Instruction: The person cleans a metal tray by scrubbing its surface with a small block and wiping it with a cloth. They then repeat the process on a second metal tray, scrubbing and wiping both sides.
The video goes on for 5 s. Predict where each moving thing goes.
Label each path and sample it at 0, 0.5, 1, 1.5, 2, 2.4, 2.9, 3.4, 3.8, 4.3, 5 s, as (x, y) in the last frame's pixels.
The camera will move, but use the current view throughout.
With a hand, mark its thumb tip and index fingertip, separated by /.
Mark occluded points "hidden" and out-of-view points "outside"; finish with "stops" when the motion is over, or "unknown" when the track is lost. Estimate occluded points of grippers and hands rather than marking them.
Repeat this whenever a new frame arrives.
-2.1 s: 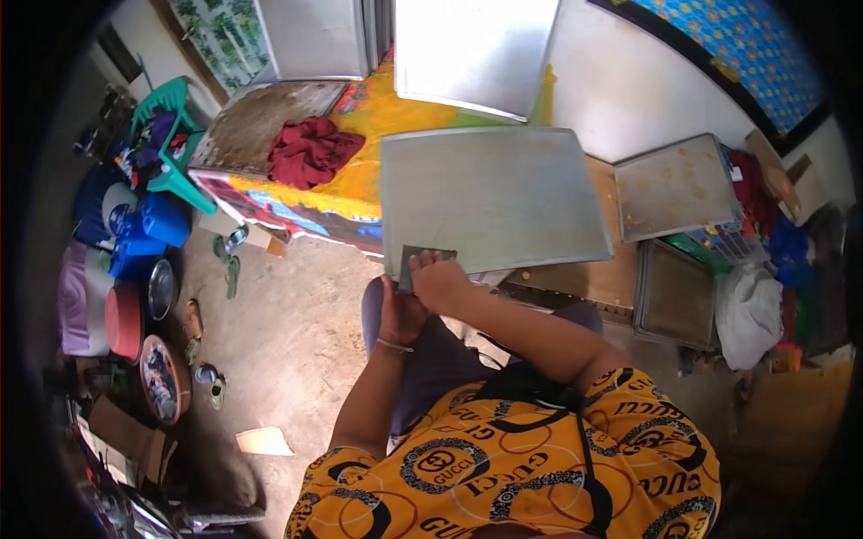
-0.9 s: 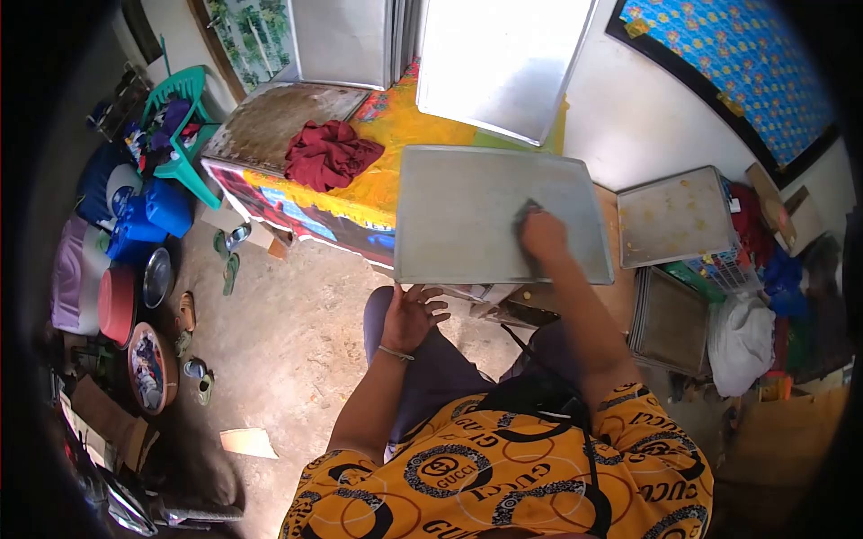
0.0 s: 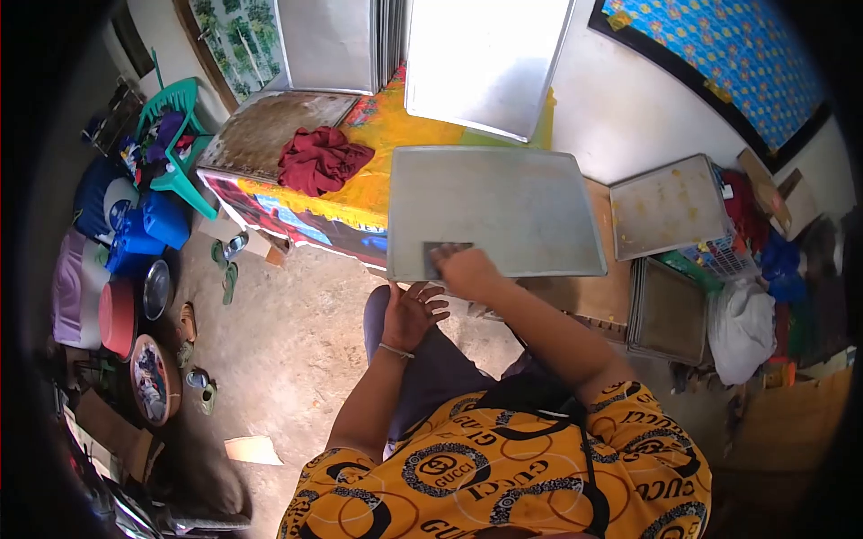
rectangular metal baking tray: (492, 213) (487, 210) (488, 212) (488, 212) (492, 211) (491, 211) (496, 210) (485, 209) (477, 204) (475, 202) (482, 209)
dark square scrubbing pad: (444, 259) (502, 211) (474, 210) (441, 231) (482, 243) (454, 200) (441, 242) (440, 250) (429, 185) (416, 171) (414, 247)
right hand: (445, 266)/(438, 251) (503, 217)/(506, 206) (476, 219)/(481, 213) (445, 240)/(450, 238) (481, 254)/(483, 242) (455, 209)/(458, 210) (440, 247)/(440, 237) (444, 255)/(436, 236) (433, 200)/(435, 189) (413, 181)/(419, 176) (420, 262)/(410, 242)

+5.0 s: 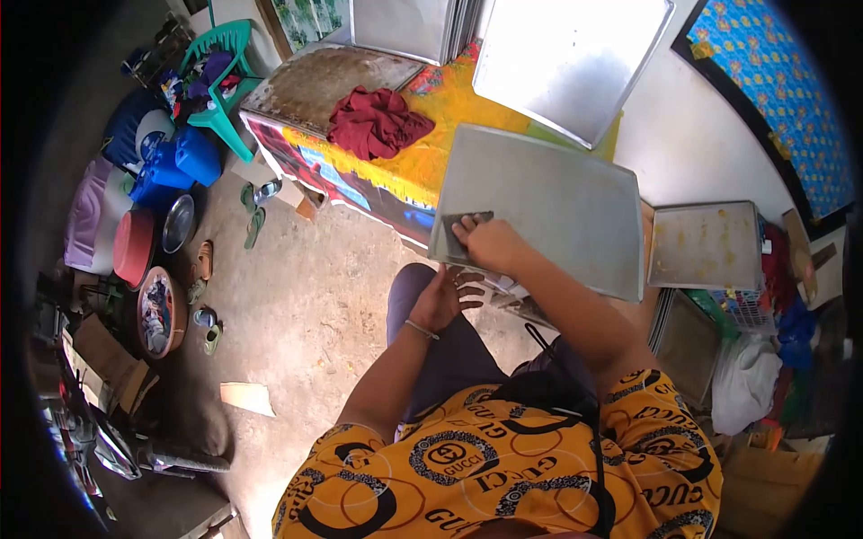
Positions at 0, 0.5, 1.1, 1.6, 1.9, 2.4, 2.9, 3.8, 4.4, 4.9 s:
rectangular metal baking tray: (541, 210) (559, 219) (562, 221) (516, 255) (511, 258) (468, 243) (468, 242) (491, 237) (477, 222) (494, 227)
dark square scrubbing pad: (462, 233) (588, 293) (633, 360) (652, 331) (633, 220) (522, 144) (477, 117) stops
dark red cloth: (376, 123) (376, 123) (376, 123) (376, 123) (376, 123) (376, 123) (366, 118) (453, 285) (446, 277) (444, 189)
left hand: (440, 262)/(474, 267) (429, 268)/(468, 265) (461, 242)/(470, 232) (412, 314)/(421, 300) (415, 323)/(429, 310) (415, 319)/(426, 300) (420, 318)/(421, 304) (456, 309)/(448, 281) (449, 307)/(439, 281) (447, 300)/(445, 289)
right hand: (466, 250)/(459, 227) (595, 308)/(589, 286) (642, 358)/(639, 357) (666, 329)/(660, 326) (638, 226)/(639, 216) (531, 154)/(523, 133) (360, 147)/(366, 120) (425, 317)/(423, 285) (421, 310)/(422, 286) (403, 185)/(418, 168)

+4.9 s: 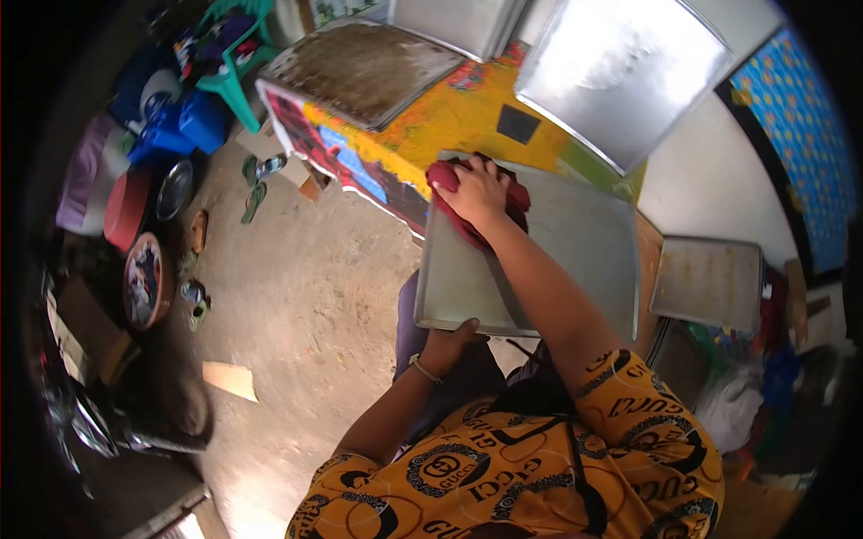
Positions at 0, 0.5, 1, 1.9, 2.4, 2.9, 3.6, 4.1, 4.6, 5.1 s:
rectangular metal baking tray: (531, 249) (558, 268) (564, 284) (585, 289) (573, 285) (571, 277) (567, 274) (562, 272) (576, 280) (579, 274)
dark red cloth: (476, 197) (515, 201) (643, 275) (650, 344) (607, 305) (514, 228) (564, 222) (638, 246) (645, 353) (570, 351)
left hand: (476, 320)/(471, 306) (475, 314)/(482, 305) (477, 324)/(483, 311) (431, 319)/(454, 298) (483, 312)/(482, 296) (483, 316)/(480, 307) (471, 311)/(471, 303) (471, 311)/(473, 304) (476, 306)/(480, 302) (481, 299)/(483, 295)
right hand: (439, 188)/(456, 172) (494, 190)/(507, 175) (650, 252)/(661, 251) (675, 332)/(672, 322) (604, 323)/(619, 294) (475, 242)/(485, 227) (543, 210)/(556, 201) (643, 221)/(653, 219) (646, 340)/(657, 335) (558, 370)/(568, 352)

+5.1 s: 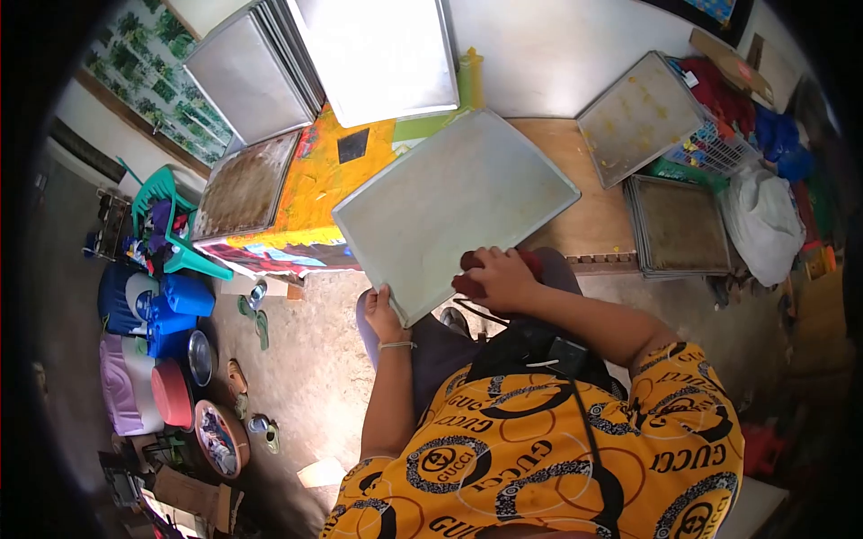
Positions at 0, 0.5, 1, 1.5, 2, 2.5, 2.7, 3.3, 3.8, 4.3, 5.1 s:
rectangular metal baking tray: (452, 212) (438, 199) (432, 199) (434, 206) (434, 207) (438, 208) (439, 207) (425, 208) (431, 203) (432, 206) (439, 202)
dark red cloth: (496, 276) (427, 299) (407, 283) (404, 238) (508, 214) (579, 142) (526, 127) (442, 155) (370, 251) (534, 171) (396, 287)
left hand: (383, 286)/(385, 281) (375, 283)/(390, 273) (371, 282)/(381, 268) (354, 286)/(380, 262) (383, 283)/(377, 265) (387, 287)/(380, 269) (386, 286)/(381, 268) (388, 285)/(383, 268) (352, 286)/(373, 266) (378, 280)/(372, 263) (347, 291)/(362, 268)
right hand: (475, 300)/(476, 279) (410, 338)/(408, 319) (387, 299)/(382, 281) (372, 254)/(372, 239) (489, 225)/(491, 209) (590, 96)/(586, 100) (556, 90)/(550, 97) (415, 162)/(438, 125) (357, 277)/(339, 245) (524, 169)/(532, 142) (390, 320)/(367, 296)

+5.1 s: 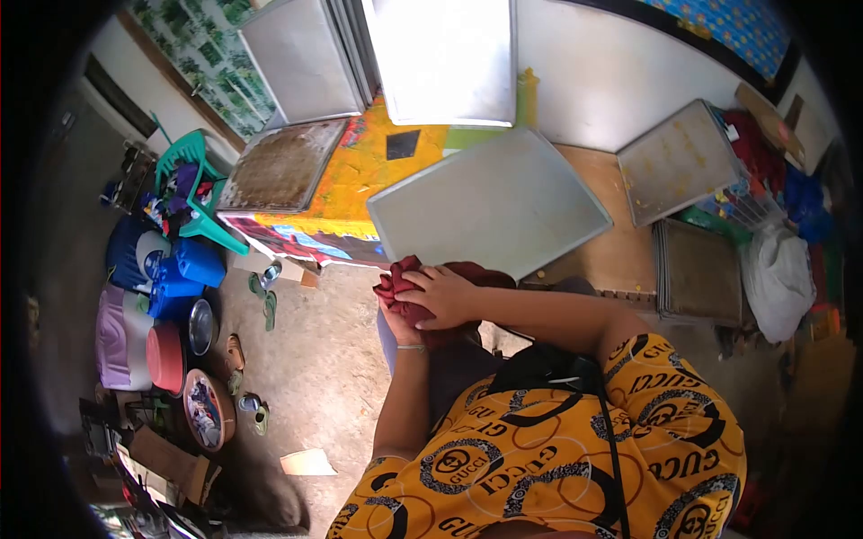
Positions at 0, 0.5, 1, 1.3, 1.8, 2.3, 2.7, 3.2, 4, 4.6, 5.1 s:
rectangular metal baking tray: (487, 217) (478, 223) (483, 223) (479, 222) (478, 219) (521, 211) (484, 162) (454, 238) (486, 128) (486, 125) (400, 173)
dark red cloth: (434, 295) (538, 235) (586, 218) (584, 220) (585, 222) (654, 144) (417, 281) (583, 63) (450, 86) outside (512, 158)
left hand: (380, 291)/(399, 269) (381, 287)/(396, 265) (417, 359)/(401, 335) (410, 473)/(402, 444) (387, 318)/(382, 272) (430, 307)/(448, 269) (344, 229)/(367, 231) (273, 537)/(227, 461) (408, 215)/(334, 165) (426, 218)/(376, 171) (289, 341)/(293, 273)
right hand: (423, 326)/(403, 299) (534, 248)/(529, 216) (580, 209)/(595, 182) (581, 209)/(596, 184) (580, 210)/(596, 184) (670, 118)/(658, 109) (399, 352)/(391, 315) (591, 12)/(585, 6) (413, 166)/(389, 13) outside (524, 120)/(520, 111)

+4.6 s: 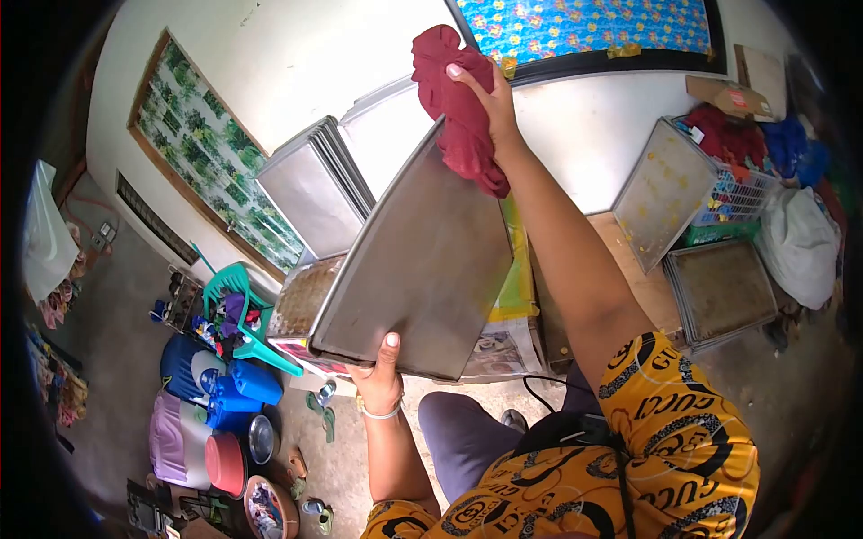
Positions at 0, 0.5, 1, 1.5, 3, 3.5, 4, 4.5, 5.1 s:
rectangular metal baking tray: (425, 263) (383, 307) (388, 321) (429, 347) (442, 339) (409, 327) (385, 297) (461, 397) (421, 338)
dark red cloth: (458, 108) (490, 263) (394, 182) (454, 289) (554, 213) (529, 179) (394, 406) (512, 236) (554, 204)
left hand: (395, 338)/(361, 311) (322, 425)/(324, 382) (356, 407)/(351, 398) (388, 388)/(401, 398) (299, 396)/(302, 366) (317, 431)/(331, 401) (315, 425)/(328, 389) (361, 472)/(387, 475) (300, 409)/(320, 386)
right hand: (451, 66)/(457, 58) (489, 228)/(486, 220) (360, 190)/(370, 148) (448, 292)/(452, 263) (556, 230)/(540, 227) (516, 220)/(521, 183) (421, 437)/(393, 442) (526, 228)/(506, 236) (543, 221)/(540, 193)

